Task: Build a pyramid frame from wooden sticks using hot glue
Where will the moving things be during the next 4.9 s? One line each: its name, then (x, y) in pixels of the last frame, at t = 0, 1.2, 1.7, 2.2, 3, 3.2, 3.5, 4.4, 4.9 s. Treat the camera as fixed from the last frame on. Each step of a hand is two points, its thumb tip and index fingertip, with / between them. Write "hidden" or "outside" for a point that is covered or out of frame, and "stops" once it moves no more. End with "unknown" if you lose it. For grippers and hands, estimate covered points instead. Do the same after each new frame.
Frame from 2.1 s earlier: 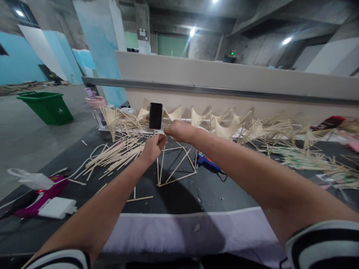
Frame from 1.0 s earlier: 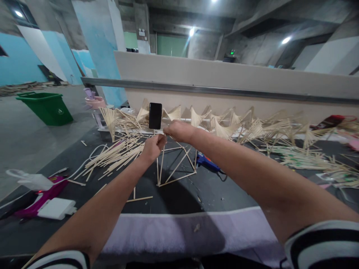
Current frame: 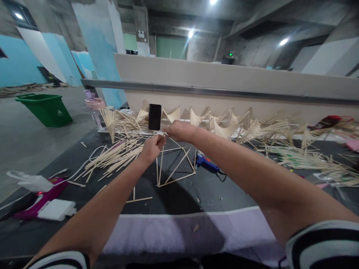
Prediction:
wooden stick pyramid frame: (174, 160) (181, 159) stops
left hand: (166, 139)/(166, 143) (166, 139)/(163, 139) (193, 149)/(192, 148) (190, 149)/(190, 150) (188, 151)/(189, 153) (187, 150)/(189, 153) (188, 150)/(189, 152) (191, 147)/(191, 142) (192, 149)/(194, 141)
right hand: (171, 136)/(165, 133) (203, 145)/(198, 140) (201, 142)/(196, 138) (198, 144)/(193, 140) (196, 145)/(192, 141) stops

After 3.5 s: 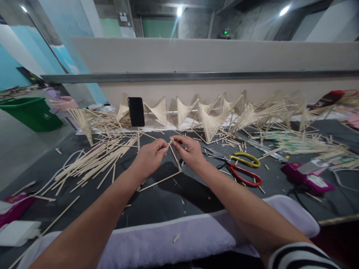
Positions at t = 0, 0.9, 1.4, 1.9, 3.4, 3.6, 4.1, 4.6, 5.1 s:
left hand: (165, 150)/(167, 152) (168, 147)/(169, 140) (170, 148)/(172, 139) (168, 147)/(171, 141) (173, 144)/(174, 137) (174, 142)/(177, 137) (173, 143)/(176, 141) (173, 143)/(176, 140) (172, 143)/(173, 133)

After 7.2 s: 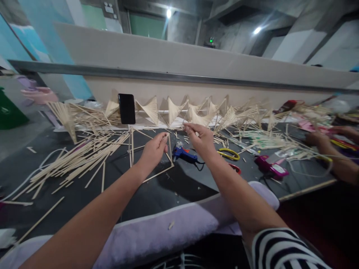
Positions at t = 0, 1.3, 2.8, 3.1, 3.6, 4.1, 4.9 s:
blue hot glue gun: (185, 154) (195, 145) (190, 150) (189, 150) (188, 150) (188, 150) (190, 124)
right hand: (188, 129)/(183, 125) (188, 152)/(191, 153) (187, 155)/(191, 157) (186, 156)/(191, 159) (184, 154)/(187, 157) (185, 154)/(188, 158) (183, 134)/(181, 131)

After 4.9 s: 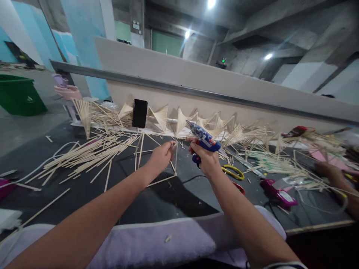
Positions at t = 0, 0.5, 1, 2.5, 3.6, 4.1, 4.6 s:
blue hot glue gun: (203, 137) (189, 135) (189, 137) (190, 138) (189, 138) (190, 139) (191, 141)
left hand: (174, 147)/(178, 146) (175, 147)/(175, 153) (175, 147)/(175, 154) (173, 153)/(171, 155) (173, 153)/(173, 149) (172, 153)/(178, 145) (173, 152)/(177, 144)
right hand: (193, 145)/(190, 141) (180, 145)/(180, 142) stops

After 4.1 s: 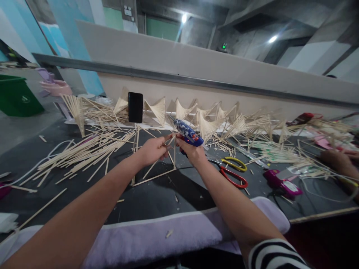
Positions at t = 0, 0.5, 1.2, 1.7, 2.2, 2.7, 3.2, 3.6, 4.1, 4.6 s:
blue hot glue gun: (188, 132) (189, 134) (197, 148) (197, 148) (197, 149) (197, 149) (190, 151) (184, 158) (188, 160) (188, 160)
right hand: (177, 139)/(177, 138) (178, 140)/(176, 136) (189, 155)/(196, 157) unknown

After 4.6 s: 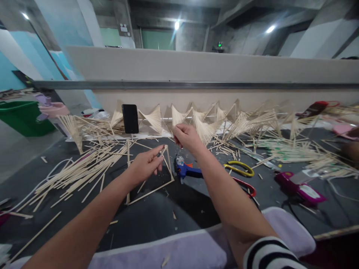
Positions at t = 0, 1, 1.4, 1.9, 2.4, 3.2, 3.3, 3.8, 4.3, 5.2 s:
left hand: (164, 158)/(165, 146) (166, 158)/(167, 148) (166, 158)/(167, 149) (165, 159)/(168, 156) (166, 158)/(168, 154) (166, 158)/(169, 156) (165, 158)/(169, 156) (164, 159)/(167, 149) (162, 159)/(165, 146) (123, 187)/(126, 180)
right hand: (173, 129)/(174, 138) (169, 148)/(164, 146) (168, 150)/(165, 147) (164, 154)/(161, 150) (167, 153)/(162, 149) (164, 154)/(162, 149) (163, 154)/(162, 150) (171, 147)/(166, 135) (148, 187)/(150, 181) (142, 183)/(144, 187)

